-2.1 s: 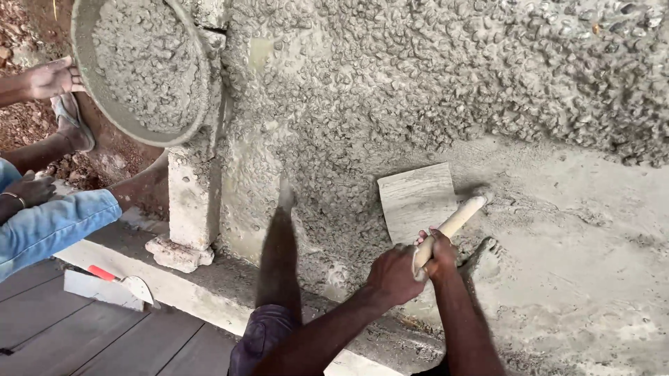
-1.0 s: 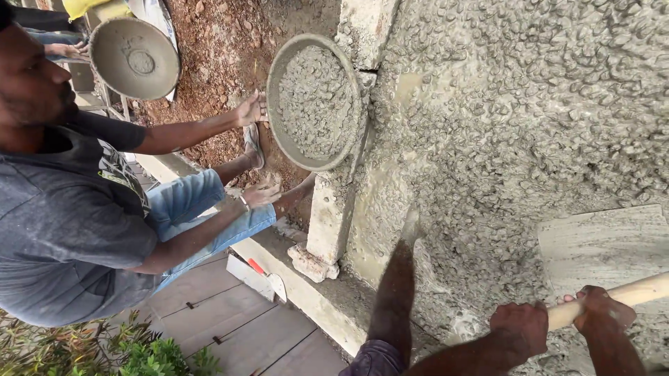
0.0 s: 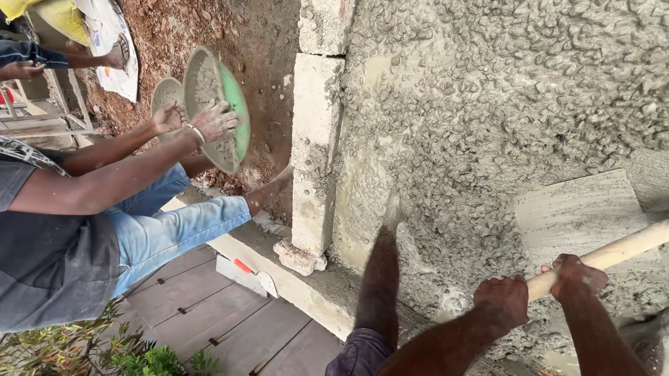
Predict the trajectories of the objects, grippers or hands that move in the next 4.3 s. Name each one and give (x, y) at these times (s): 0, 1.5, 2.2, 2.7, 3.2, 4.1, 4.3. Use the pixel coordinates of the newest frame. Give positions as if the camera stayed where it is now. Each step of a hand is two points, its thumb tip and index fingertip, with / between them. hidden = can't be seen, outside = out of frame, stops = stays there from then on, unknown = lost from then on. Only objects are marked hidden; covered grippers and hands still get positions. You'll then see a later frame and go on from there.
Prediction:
wooden-handled hoe with a wide metal blade: (604, 257) (620, 262) outside outside (559, 288) (499, 266) outside
left hand: (520, 314)/(512, 289) (518, 321)/(514, 298) (546, 371)/(536, 340) (572, 353)/(571, 331) (445, 346)/(439, 330) (328, 245)/(338, 231) (492, 303)/(503, 286)
right hand: (569, 259)/(568, 269) (557, 265)/(559, 272) (634, 274)/(621, 271) outside (547, 282)/(541, 282) (482, 251)/(479, 246) outside

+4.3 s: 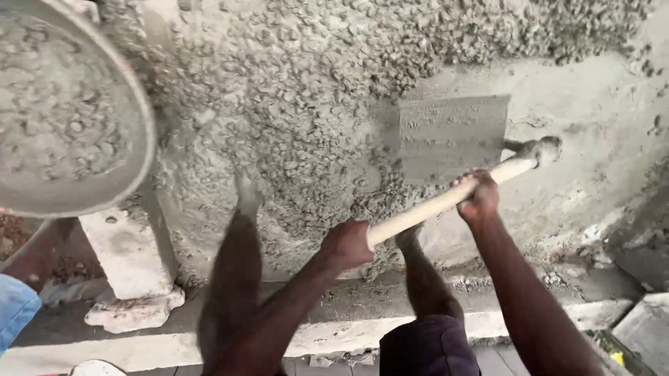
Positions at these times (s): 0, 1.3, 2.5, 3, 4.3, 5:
wooden-handled hoe with a wide metal blade: (483, 181) (154, 214) (476, 173) (492, 157) (453, 160) (459, 159)
left hand: (365, 254)/(366, 235) outside (487, 220)/(484, 210) (535, 197)/(541, 184) (520, 201)/(528, 207) (514, 202)/(521, 197)
right hand: (475, 170)/(474, 171) (83, 213)/(88, 207) (450, 190)/(438, 192) (460, 169)/(451, 172) (451, 171)/(438, 166) (447, 172)/(438, 169)

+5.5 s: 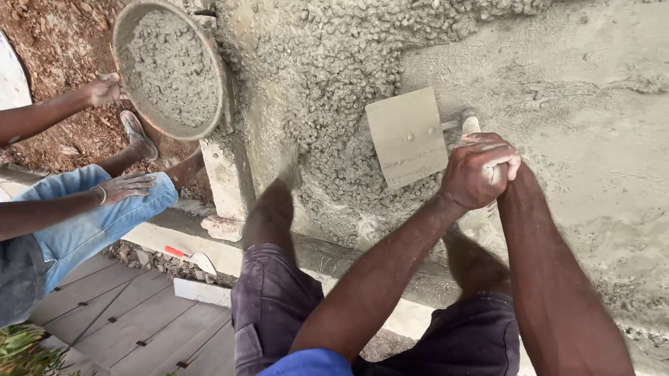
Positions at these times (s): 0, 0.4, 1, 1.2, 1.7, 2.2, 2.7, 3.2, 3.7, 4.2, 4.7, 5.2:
wooden-handled hoe with a wide metal blade: (470, 131) (476, 135) (425, 160) (433, 167) (542, 195) (555, 205) (453, 270) (565, 156) (397, 185) (389, 194) (195, 87) (398, 155)
left hand: (503, 159)/(515, 154) (489, 187)/(492, 197) (392, 227)/(384, 211) (388, 260)/(383, 238) (427, 280)/(421, 264) (414, 232)/(421, 214) (370, 294)/(373, 278) (454, 213)/(456, 199) (332, 258)/(328, 257) (295, 260)/(300, 251) (138, 114)/(132, 100) (304, 212)/(313, 199)
right hand: (476, 157)/(466, 156) (468, 154)/(457, 153) (420, 174)/(419, 178) (444, 166)/(437, 169) (532, 188)/(527, 187) (565, 191)/(557, 189) (448, 254)/(448, 251) (632, 123)/(610, 129) (407, 173)/(402, 178) (430, 174)/(427, 175) (181, 73)/(180, 72) (434, 131)/(431, 133)

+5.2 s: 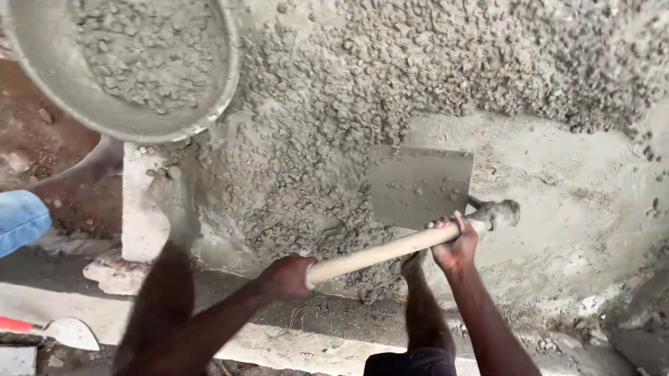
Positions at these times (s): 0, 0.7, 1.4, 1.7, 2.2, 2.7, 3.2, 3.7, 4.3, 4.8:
wooden-handled hoe with a wide metal blade: (434, 236) (346, 184) (187, 137) (237, 179) (436, 222) (471, 196) (400, 251) (427, 178) (409, 191) (417, 199)
left hand: (310, 289)/(316, 272) (292, 261)/(286, 248) outside (33, 120)/(43, 110) (382, 303)/(376, 286) (397, 249)/(393, 231) (332, 321)/(323, 301) (372, 247)/(363, 228) (365, 254)/(351, 234) (363, 269)/(346, 259)
right hand: (460, 217)/(457, 218) (360, 162)/(355, 160) (202, 134)/(202, 124) (240, 172)/(239, 162) (440, 199)/(439, 202) (473, 182)/(473, 185) (408, 240)/(401, 239) (436, 163)/(433, 164) (399, 190)/(403, 201) (414, 189)/(414, 196)

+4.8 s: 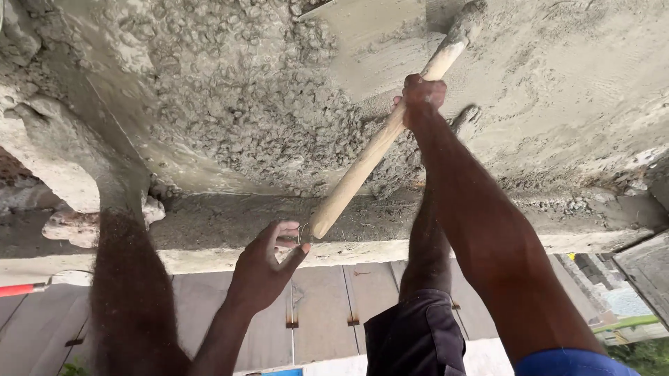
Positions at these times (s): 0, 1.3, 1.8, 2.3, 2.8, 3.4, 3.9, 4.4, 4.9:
wooden-handled hoe with a wide metal blade: (418, 94) (590, 103) (396, 176) (305, 182) (521, 95) (425, 170) (428, 146) (511, 148) (508, 133)
left hand: (309, 246)/(293, 226) (460, 187)/(444, 166) (341, 271)/(333, 261) (148, 220)/(149, 200) (428, 204)/(410, 190) (418, 273)/(401, 276) (363, 279)/(341, 273) (384, 211)/(374, 191) (450, 234)/(433, 225)
right hand: (411, 79)/(414, 88) (618, 73)/(612, 72) (395, 162)/(398, 165) (333, 162)/(328, 163) (541, 59)/(539, 59) (416, 163)/(423, 162) (419, 137)/(423, 137) (506, 139)/(512, 135) (506, 123)/(510, 120)

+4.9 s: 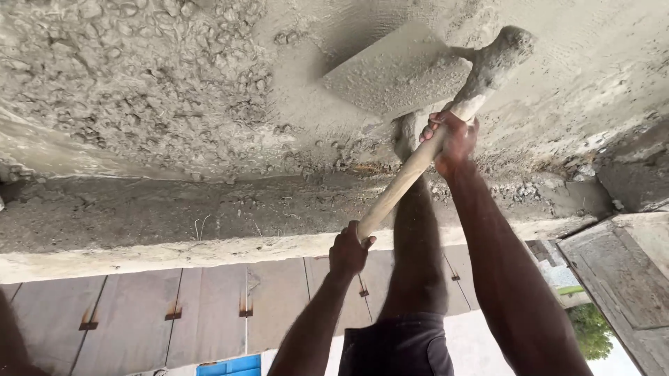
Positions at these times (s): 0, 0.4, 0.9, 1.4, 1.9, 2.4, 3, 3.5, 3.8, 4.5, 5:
wooden-handled hoe with a wide metal blade: (444, 127) (383, 175) (345, 144) (412, 153) (219, 170) (166, 58) (342, 173) (321, 195) (179, 196) (73, 61) (184, 152)
left hand: (376, 238)/(358, 226) (350, 278)/(339, 270) (308, 317)/(296, 300) (285, 221)/(280, 201) (39, 256)/(33, 228) outside (229, 242)/(219, 222) (207, 247)/(212, 225) (5, 293)/(2, 265) unknown
right hand: (442, 116)/(448, 112) (368, 168)/(388, 160) (322, 145)/(332, 130) (414, 140)/(411, 138) (248, 152)/(245, 156) (228, 70)/(221, 60) (350, 157)/(347, 157) (332, 180)/(331, 180) (196, 178)/(195, 180) (98, 53)/(91, 48) (249, 92)/(252, 93)

